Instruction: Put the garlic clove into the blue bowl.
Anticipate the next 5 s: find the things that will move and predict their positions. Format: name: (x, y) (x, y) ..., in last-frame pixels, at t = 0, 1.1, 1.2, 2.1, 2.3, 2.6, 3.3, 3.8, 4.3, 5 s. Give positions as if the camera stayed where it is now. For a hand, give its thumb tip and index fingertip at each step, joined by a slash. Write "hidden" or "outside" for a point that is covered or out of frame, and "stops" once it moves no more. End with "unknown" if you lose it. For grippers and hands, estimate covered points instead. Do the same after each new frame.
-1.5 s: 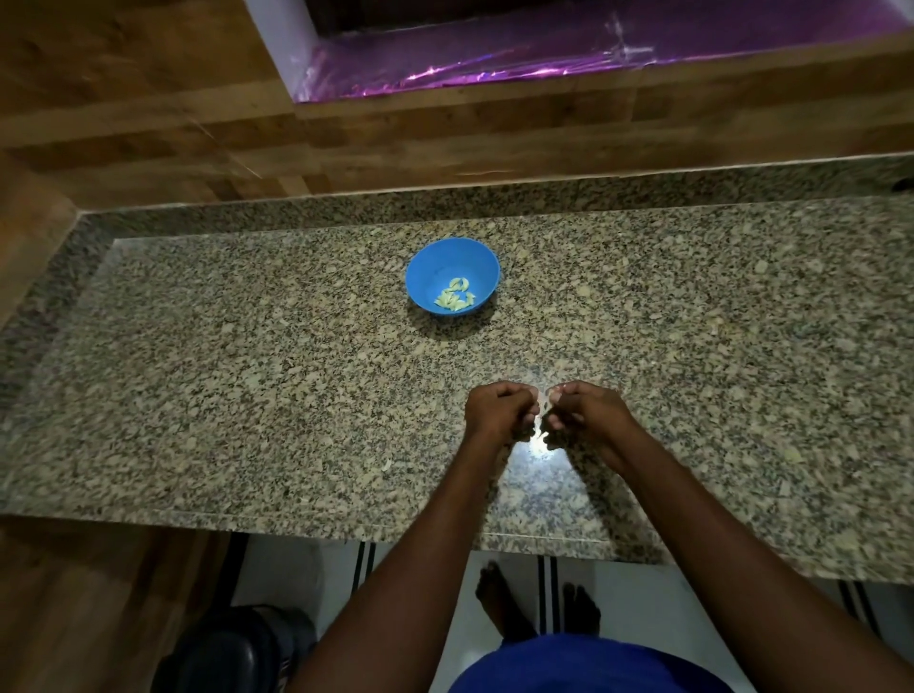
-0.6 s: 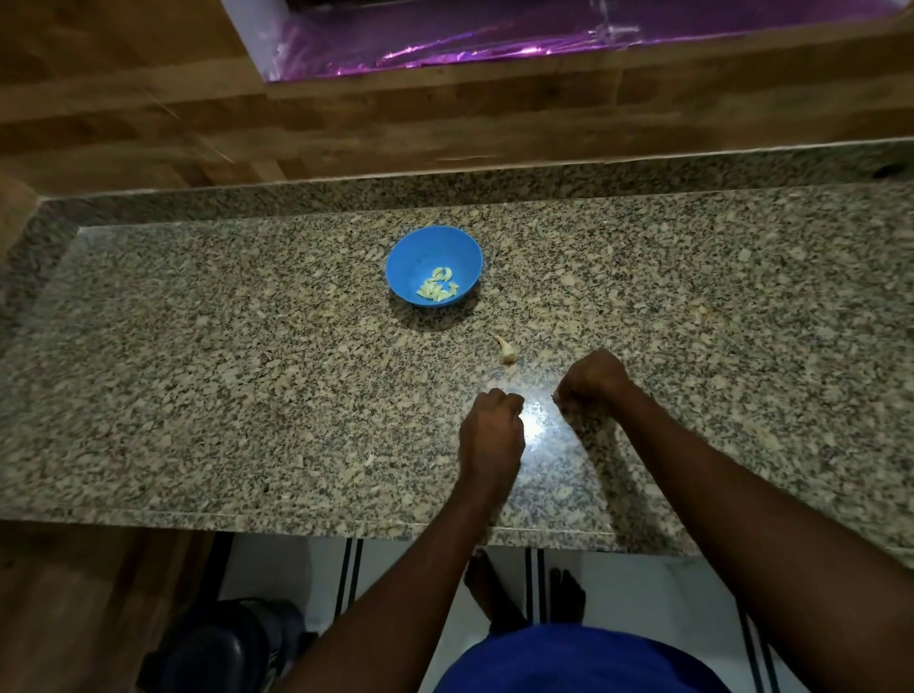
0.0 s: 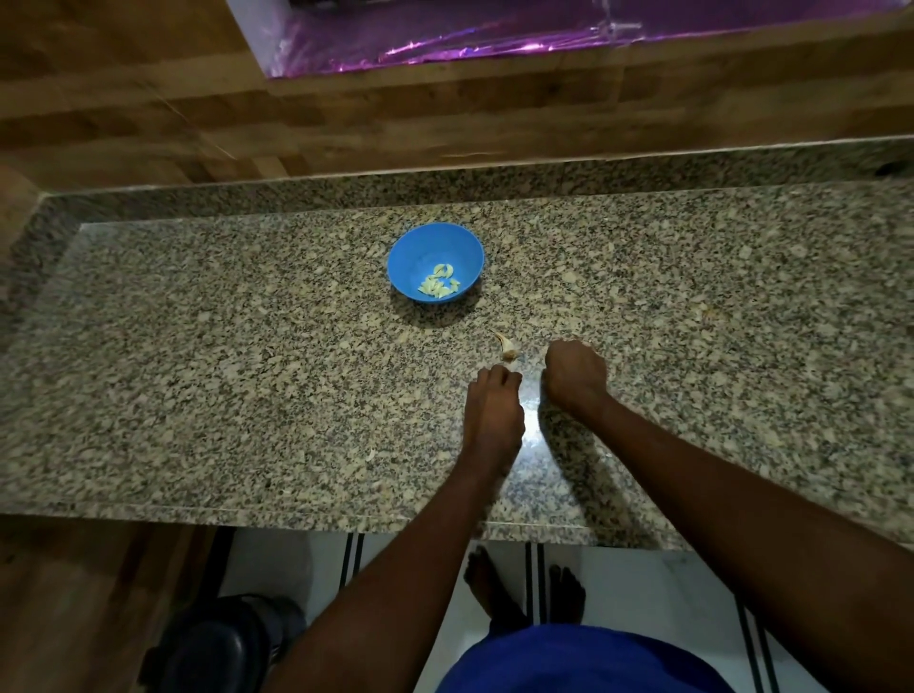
small garlic clove: hidden (569, 398) (571, 399) (572, 390) (575, 383) (582, 375) (581, 379) (574, 391) (584, 377) (571, 371)
left hand: (508, 404)/(516, 382) (561, 395)/(561, 393) (564, 395)/(563, 393) (570, 392)/(569, 389) (564, 393)/(567, 392) (573, 374)/(578, 371) (565, 383)/(570, 383) (559, 391)/(569, 387) (575, 377)/(576, 373) (563, 375)/(568, 364)
right hand: (555, 368)/(555, 366) (570, 397)/(577, 396) (568, 397)/(576, 400) (578, 384)/(577, 401) (578, 392)/(590, 404) (592, 378)/(585, 390) (593, 381)/(583, 393) (591, 381)/(580, 407) (591, 370)/(586, 396) (593, 398)/(590, 406)

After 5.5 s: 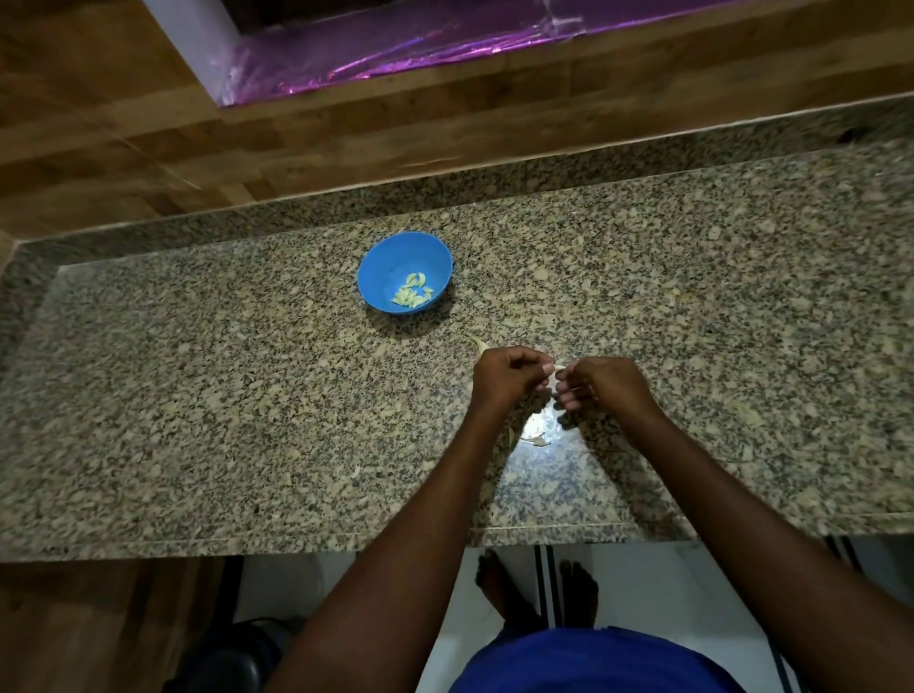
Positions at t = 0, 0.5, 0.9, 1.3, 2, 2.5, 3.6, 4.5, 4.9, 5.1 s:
left hand: (549, 370)/(546, 368) (521, 378)/(527, 374) (517, 386)/(527, 376) (502, 399)/(513, 395) (513, 416)/(515, 414) (512, 397)/(517, 400) (557, 399)/(551, 400) (560, 393)/(557, 389) (561, 384)/(560, 378) (556, 380)/(556, 376)
right hand: (570, 374)/(562, 384) (570, 354)/(566, 372) (579, 371)/(584, 372) (576, 417)/(567, 410) (525, 417)/(527, 418) (555, 395)/(549, 399) (560, 389)/(570, 395) (564, 389)/(569, 396) (574, 385)/(571, 393) (574, 389)/(570, 393)

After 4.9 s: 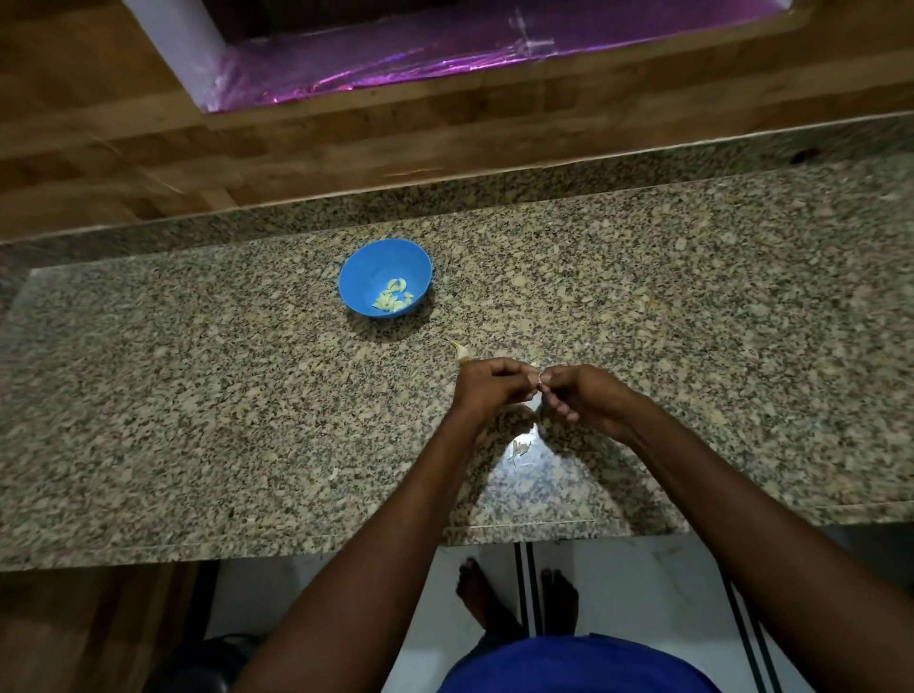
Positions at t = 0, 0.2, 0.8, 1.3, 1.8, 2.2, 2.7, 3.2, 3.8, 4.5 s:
left hand: (535, 383)/(534, 378) (531, 380)/(530, 376) (532, 391)/(533, 384) (535, 393)/(533, 395) (534, 394)/(533, 396) (528, 387)/(531, 382) (531, 384)/(530, 383) (538, 382)/(541, 376) (536, 374)/(540, 371) (534, 365)/(534, 363)

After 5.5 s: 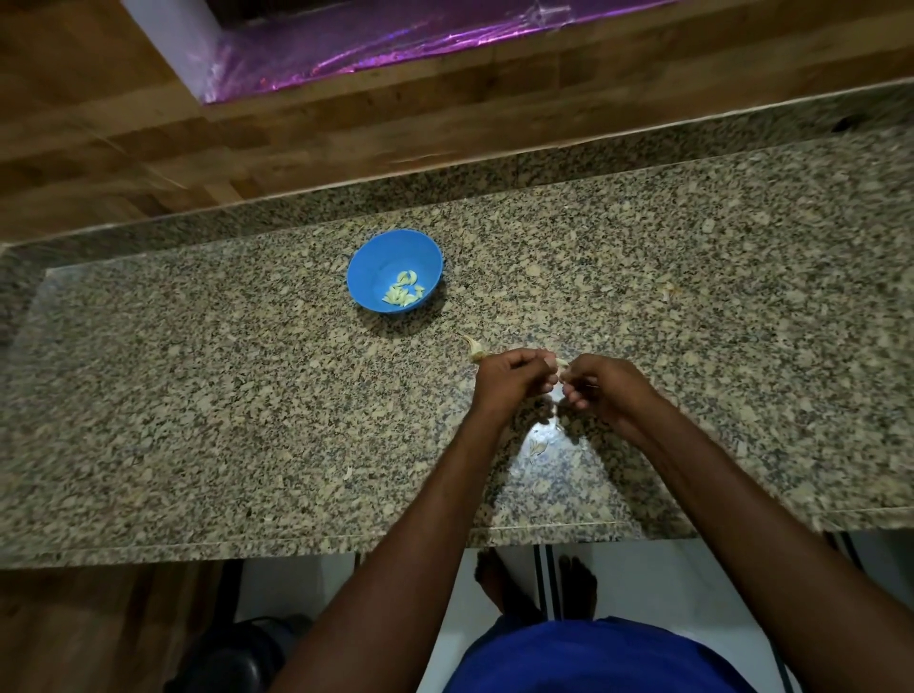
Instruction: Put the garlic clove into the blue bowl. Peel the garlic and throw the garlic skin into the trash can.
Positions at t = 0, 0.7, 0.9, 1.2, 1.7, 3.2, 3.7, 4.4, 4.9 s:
garlic skin scraps: (540, 450) (540, 450) (540, 450) (540, 450) (540, 450) (431, 492) outside outside hidden
left hand: (551, 365)/(552, 363) (509, 372)/(524, 365) (514, 379)/(518, 374) (573, 421)/(555, 401) (492, 414)/(508, 413) (422, 504)/(420, 495) outside outside outside
right hand: (568, 379)/(565, 381) (590, 401)/(582, 404) (589, 390)/(584, 407) (597, 394)/(590, 402) (590, 422)/(580, 424) (449, 502)/(448, 501) outside outside outside/(231, 660)

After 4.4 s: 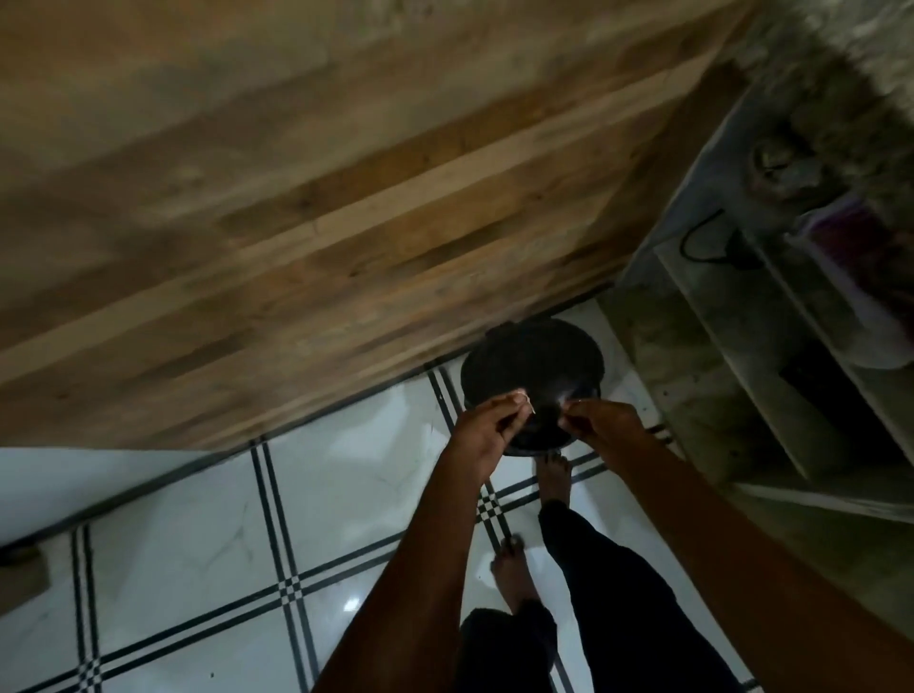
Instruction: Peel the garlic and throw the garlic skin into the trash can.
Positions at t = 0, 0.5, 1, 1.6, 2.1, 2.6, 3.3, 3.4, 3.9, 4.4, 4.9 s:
left hand: (523, 408)/(525, 400) (518, 393)/(519, 390) (516, 388)/(515, 386) (611, 362)/(626, 360) outside outside outside outside outside outside unknown
right hand: (564, 412)/(571, 408) (547, 401)/(566, 384) (547, 386)/(554, 389) (666, 376)/(644, 377) outside unknown

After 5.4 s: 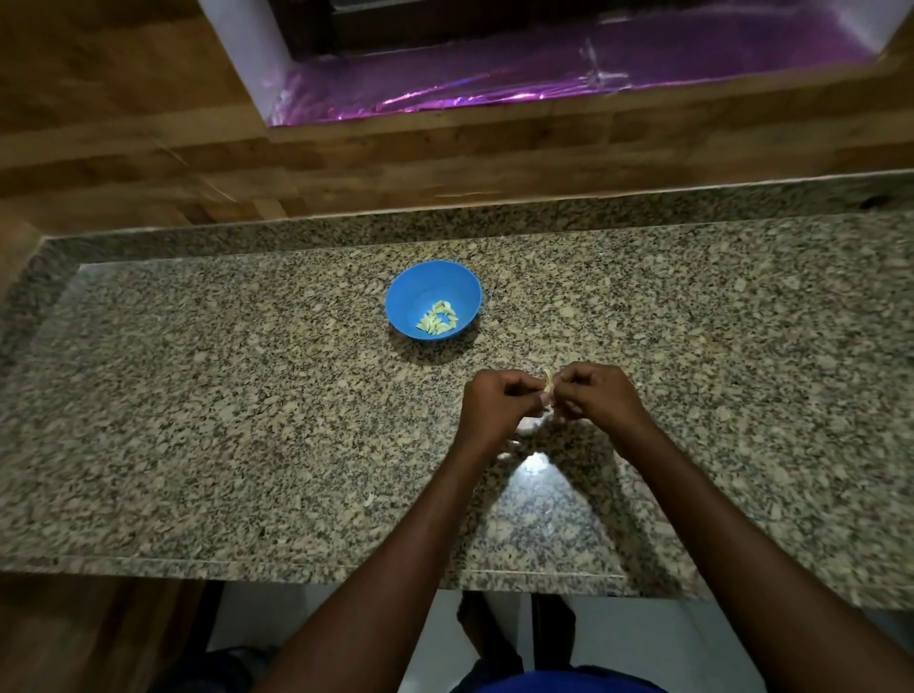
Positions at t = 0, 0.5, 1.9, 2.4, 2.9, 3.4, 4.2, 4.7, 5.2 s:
partial garlic bulb with stem: (548, 389) (546, 378) (548, 367) (544, 375) (513, 404) (503, 405) stops
slender unpeeled garlic clove: hidden hidden hidden hidden (568, 393) (571, 419) (555, 405) (576, 429) (589, 430)
left hand: (547, 398)/(543, 390) (541, 385)/(542, 380) (544, 375)/(540, 367) (536, 387)/(536, 379) (507, 407)/(508, 397) (512, 442)/(522, 439) (511, 448)/(527, 432) (570, 428)/(569, 423) (583, 421)/(588, 425)
right hand: (551, 396)/(553, 395) (550, 378)/(554, 385) (557, 374)/(563, 370) (554, 385)/(556, 380) (562, 403)/(560, 395) (567, 439)/(574, 438) (555, 429)/(559, 424) (569, 432)/(581, 436) (592, 430)/(599, 429)

